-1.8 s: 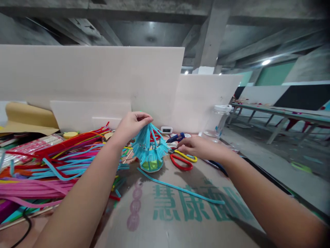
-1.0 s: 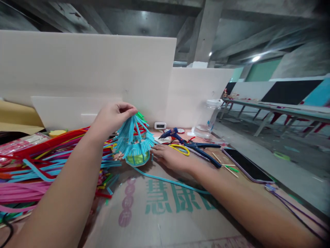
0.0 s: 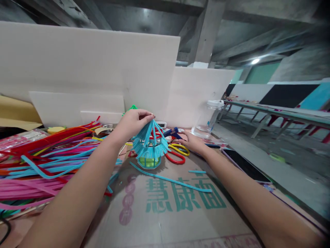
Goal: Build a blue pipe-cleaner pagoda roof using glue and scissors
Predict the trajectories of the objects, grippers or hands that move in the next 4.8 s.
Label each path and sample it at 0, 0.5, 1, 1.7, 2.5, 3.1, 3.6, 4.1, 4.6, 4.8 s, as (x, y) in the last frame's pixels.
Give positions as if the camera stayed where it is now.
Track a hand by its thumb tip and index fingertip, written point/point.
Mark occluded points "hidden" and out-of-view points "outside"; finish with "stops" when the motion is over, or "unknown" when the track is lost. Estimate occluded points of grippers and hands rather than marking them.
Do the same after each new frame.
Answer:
dark blue hot glue gun: (172, 132) (172, 132) (172, 132) (172, 132) (184, 125) (209, 92) hidden (231, 97) (196, 89) (194, 91)
right hand: (178, 139)/(180, 134) (153, 152)/(151, 147) (156, 145)/(155, 147) (190, 130)/(187, 128) (180, 134)/(180, 131) (185, 114)/(186, 112) (208, 103)/(200, 109) (189, 117)/(187, 120) (173, 104)/(172, 111) (173, 109)/(172, 113)

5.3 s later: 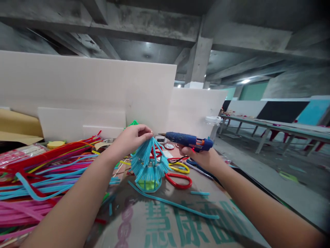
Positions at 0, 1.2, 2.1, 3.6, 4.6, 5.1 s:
dark blue hot glue gun: (189, 142) (179, 152) (179, 151) (178, 153) (178, 154) (178, 156)
right hand: (178, 150)/(179, 148) (175, 160)/(176, 155) (174, 158)/(175, 155) (173, 159)/(178, 157) (173, 163)/(173, 153) (173, 165)/(172, 155)

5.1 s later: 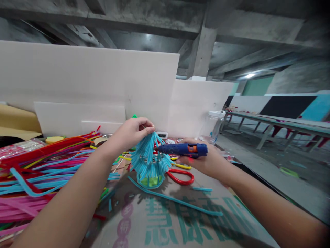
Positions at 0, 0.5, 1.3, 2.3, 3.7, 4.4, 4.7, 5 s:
right hand: (176, 160)/(174, 150) (176, 163)/(174, 151) (177, 168)/(173, 154) (179, 165)/(173, 150) (177, 166)/(174, 149) (180, 166)/(175, 151) (180, 163)/(176, 150) (179, 158)/(177, 144)

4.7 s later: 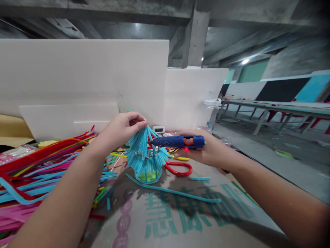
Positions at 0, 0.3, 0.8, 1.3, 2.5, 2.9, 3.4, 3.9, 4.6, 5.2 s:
dark blue hot glue gun: (179, 142) (180, 138) (181, 136) (181, 135) (178, 143) (178, 145) (178, 145) (179, 145) (180, 144) (184, 138)
right hand: (175, 156)/(170, 143) (173, 151)/(171, 137) (173, 147)/(173, 135) (172, 147)/(172, 135) (172, 157)/(170, 141) (172, 158)/(170, 142) (174, 159)/(169, 143) (175, 159)/(168, 142) (175, 159)/(170, 143) (177, 152)/(179, 144)

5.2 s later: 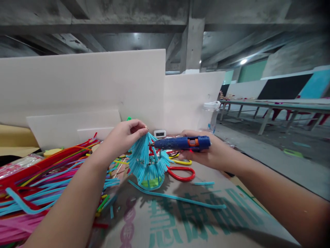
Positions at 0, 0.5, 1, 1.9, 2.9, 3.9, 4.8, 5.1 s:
dark blue hot glue gun: (184, 143) (181, 143) (181, 141) (181, 141) (180, 148) (182, 142) (180, 149) (180, 150)
right hand: (177, 158)/(179, 149) (175, 157)/(175, 148) (175, 153)/(180, 148) (174, 153)/(175, 141) (175, 161)/(172, 147) (175, 155)/(177, 144) (175, 163)/(173, 148) (176, 164)/(172, 148)

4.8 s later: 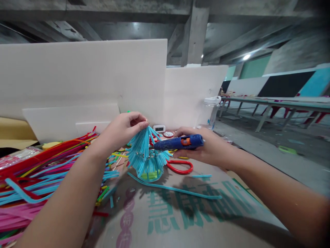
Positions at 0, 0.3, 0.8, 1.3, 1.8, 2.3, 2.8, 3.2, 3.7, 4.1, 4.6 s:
dark blue hot glue gun: (179, 143) (180, 143) (180, 142) (179, 143) (179, 145) (179, 147) (179, 147) (179, 148) (179, 147) (179, 143) (190, 122)
right hand: (174, 156)/(172, 141) (175, 157)/(171, 142) (176, 157)/(170, 141) (175, 159)/(170, 141) (175, 159)/(169, 141) (174, 161)/(170, 144) (177, 162)/(170, 145) (175, 162)/(169, 145) (174, 161)/(169, 144) (174, 157)/(170, 141) (180, 131)/(183, 132)

